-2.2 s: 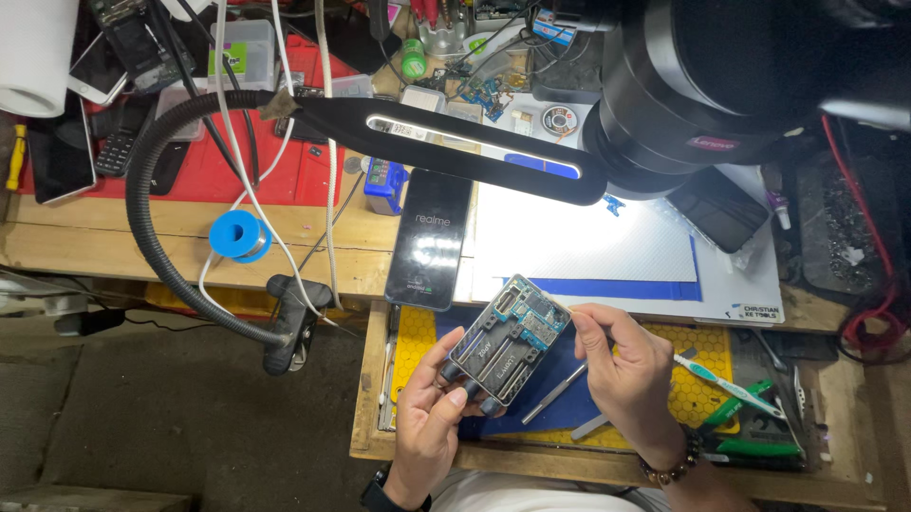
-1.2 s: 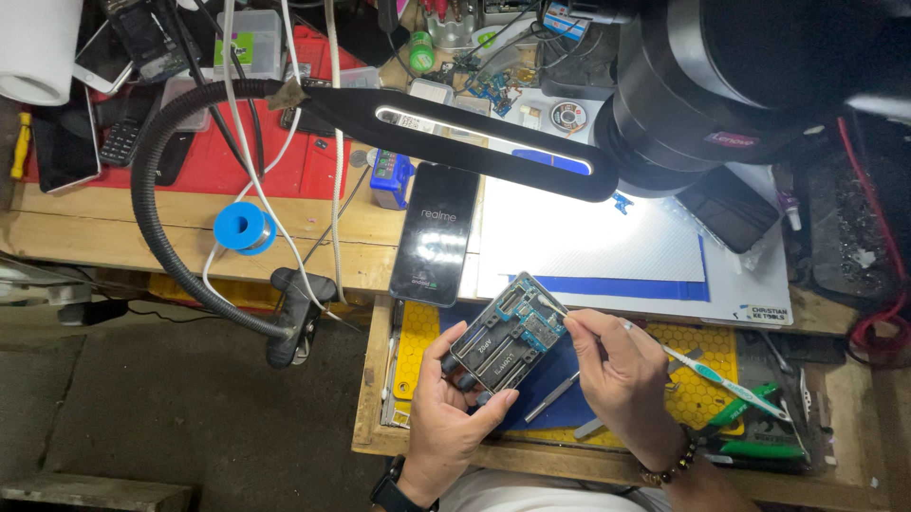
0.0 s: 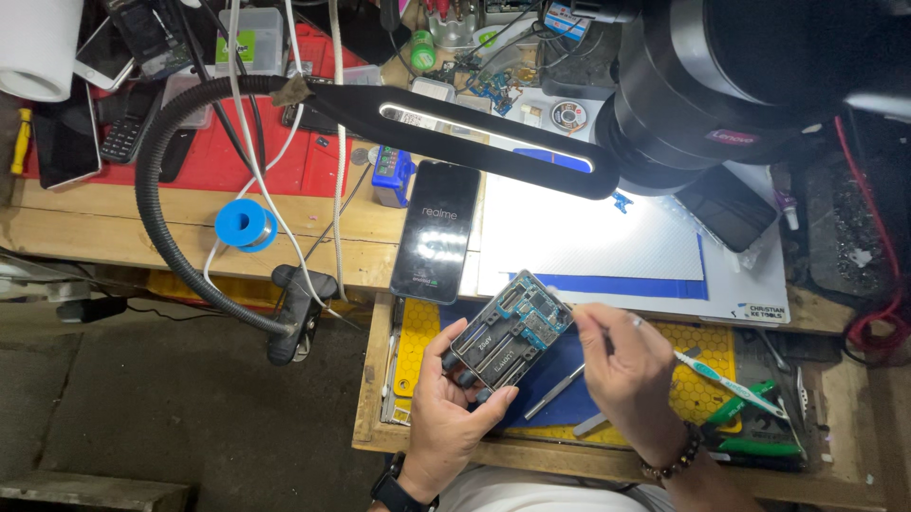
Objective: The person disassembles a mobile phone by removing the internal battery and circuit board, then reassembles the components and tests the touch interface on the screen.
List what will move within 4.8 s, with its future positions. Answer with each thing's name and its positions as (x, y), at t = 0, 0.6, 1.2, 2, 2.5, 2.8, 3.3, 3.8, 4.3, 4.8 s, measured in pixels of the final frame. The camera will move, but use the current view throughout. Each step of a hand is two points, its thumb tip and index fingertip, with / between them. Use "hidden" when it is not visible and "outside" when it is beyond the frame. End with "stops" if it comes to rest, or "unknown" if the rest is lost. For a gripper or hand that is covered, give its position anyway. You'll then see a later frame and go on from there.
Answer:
cotton swab: (567, 304) (565, 302) (572, 297) (554, 305) (555, 305) (550, 313) (552, 308) (551, 315) (555, 310) (541, 314)
right hand: (577, 311)/(582, 311) (578, 312)/(583, 311) (586, 306)/(592, 304) (570, 318)/(574, 313) (570, 318)/(576, 314) (564, 324)/(568, 320) (567, 321)/(569, 319) (562, 326)/(567, 322) (569, 323)/(571, 319) (553, 327)/(559, 319)

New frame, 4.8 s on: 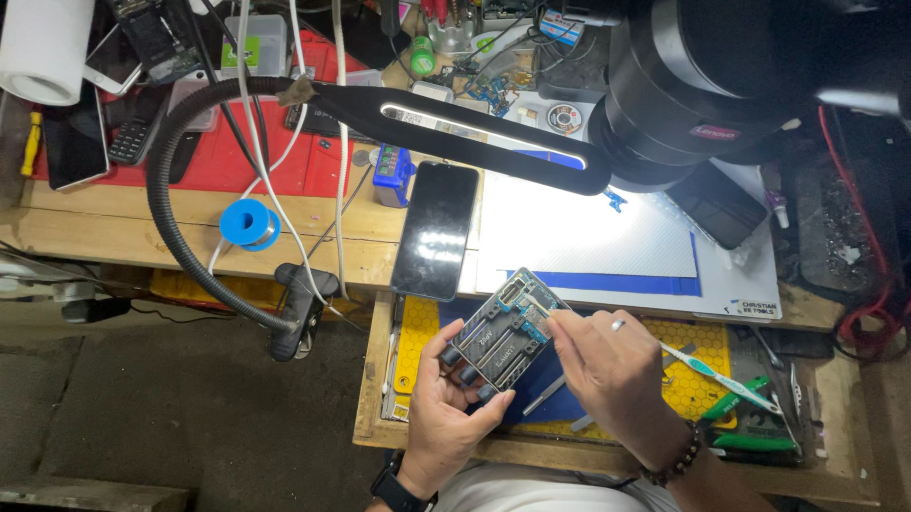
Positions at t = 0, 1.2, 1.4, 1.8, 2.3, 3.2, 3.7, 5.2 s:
cotton swab: (538, 311) (535, 298) (550, 294) (546, 296) (534, 299) (554, 292) (559, 291) (556, 309)
right hand: (549, 325)/(555, 316) (549, 313)/(552, 311) (560, 306)/(565, 305) (556, 309)/(561, 308) (549, 319)/(553, 313) (565, 304)/(571, 300) (571, 302)/(578, 300) (569, 318)/(572, 315)

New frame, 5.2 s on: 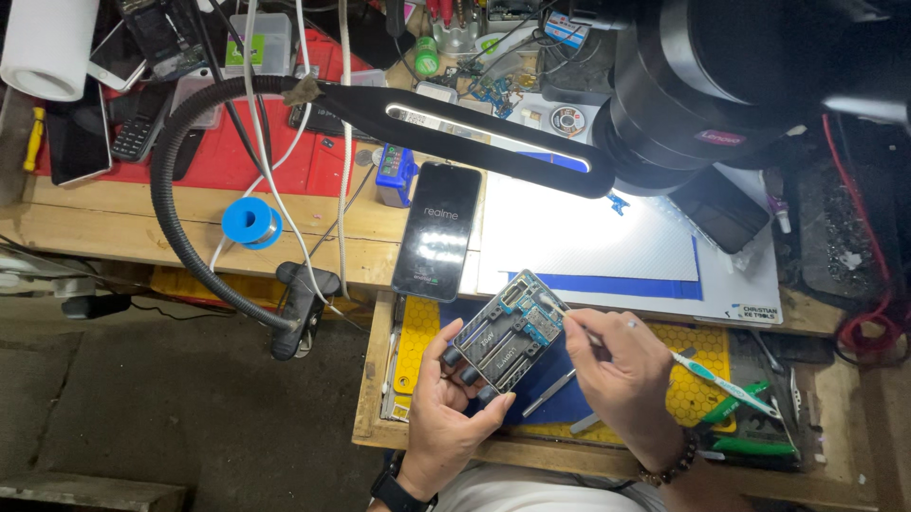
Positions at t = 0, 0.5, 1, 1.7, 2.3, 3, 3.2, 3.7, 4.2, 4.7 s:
cotton swab: (557, 310) (554, 311) (553, 317) (547, 313) (573, 297) (561, 314) (562, 319) stops
right hand: (569, 320)/(572, 316) (568, 324)/(570, 320) (563, 328)/(568, 322) (561, 326)/(564, 321) (587, 316)/(590, 314) (575, 329)/(578, 326) (574, 332)/(578, 328) (574, 333)/(577, 327) (575, 336)/(578, 330) (573, 341)/(576, 335)

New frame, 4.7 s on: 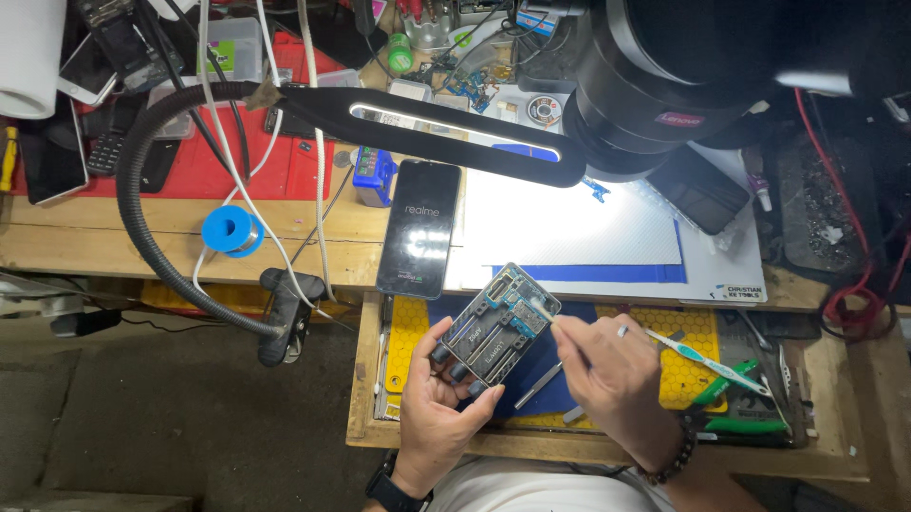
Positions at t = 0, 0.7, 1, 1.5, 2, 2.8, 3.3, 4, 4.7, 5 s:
metal PCB holder with blue circuit board: (495, 327) (499, 295) (532, 239) (552, 227) (566, 223) (541, 236) (538, 235) (544, 237) (519, 236) (521, 235)
cotton swab: (544, 311) (607, 296) (618, 295) (617, 298) (625, 295) (619, 308) hidden hidden hidden hidden
left hand: (495, 390)/(453, 320) (503, 354)/(449, 286) (547, 292)/(488, 231) (571, 274)/(509, 223) (580, 281)/(521, 223) (555, 283)/(496, 234) (552, 285)/(494, 236) (558, 289)/(502, 238) (531, 288)/(476, 239) (531, 288)/(476, 240)
right hand: (556, 329)/(558, 323) (621, 312)/(626, 306) (631, 309)/(638, 302) (630, 311)/(635, 305) (638, 308)/(643, 302) (631, 322)/(633, 320) (631, 345)/(636, 342) (816, 40)/(815, 19) outside/(669, 11) outside/(676, 10)

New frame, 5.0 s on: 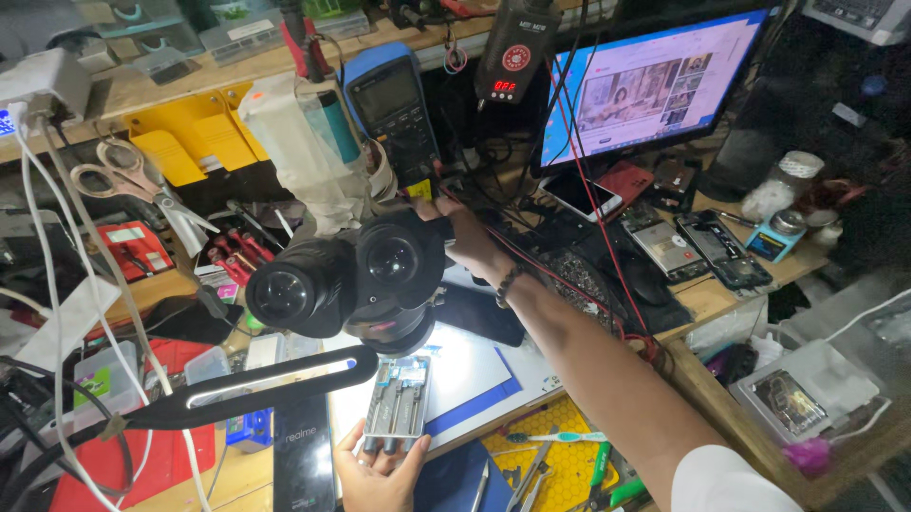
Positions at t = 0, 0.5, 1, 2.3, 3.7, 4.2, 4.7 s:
right hand: (419, 210)/(417, 221) (421, 203)/(433, 223) (420, 216)/(422, 224) (428, 231)/(433, 224) (424, 232)/(431, 238) (424, 210)/(441, 242) (423, 226)/(433, 238)

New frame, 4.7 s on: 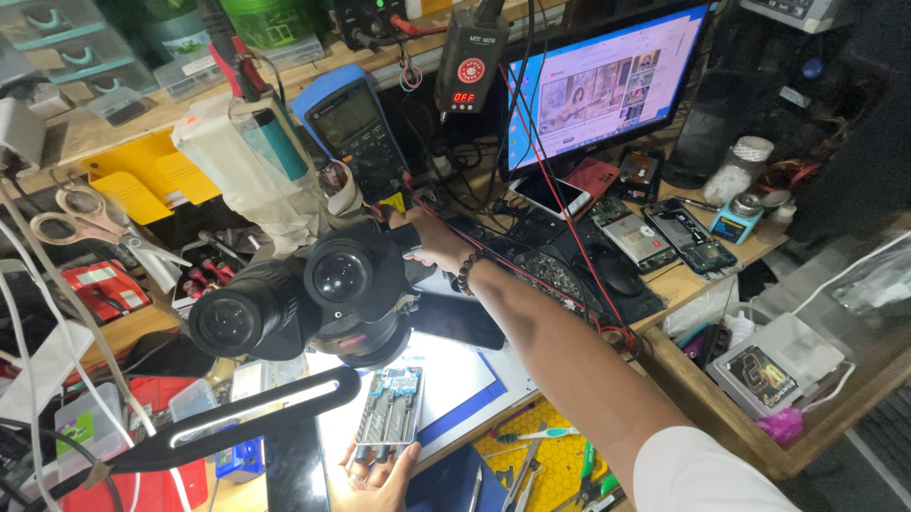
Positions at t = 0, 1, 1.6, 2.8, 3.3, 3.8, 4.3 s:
right hand: (389, 232)/(401, 243) (390, 215)/(406, 245) (392, 223)/(401, 247) (392, 213)/(397, 236) stops

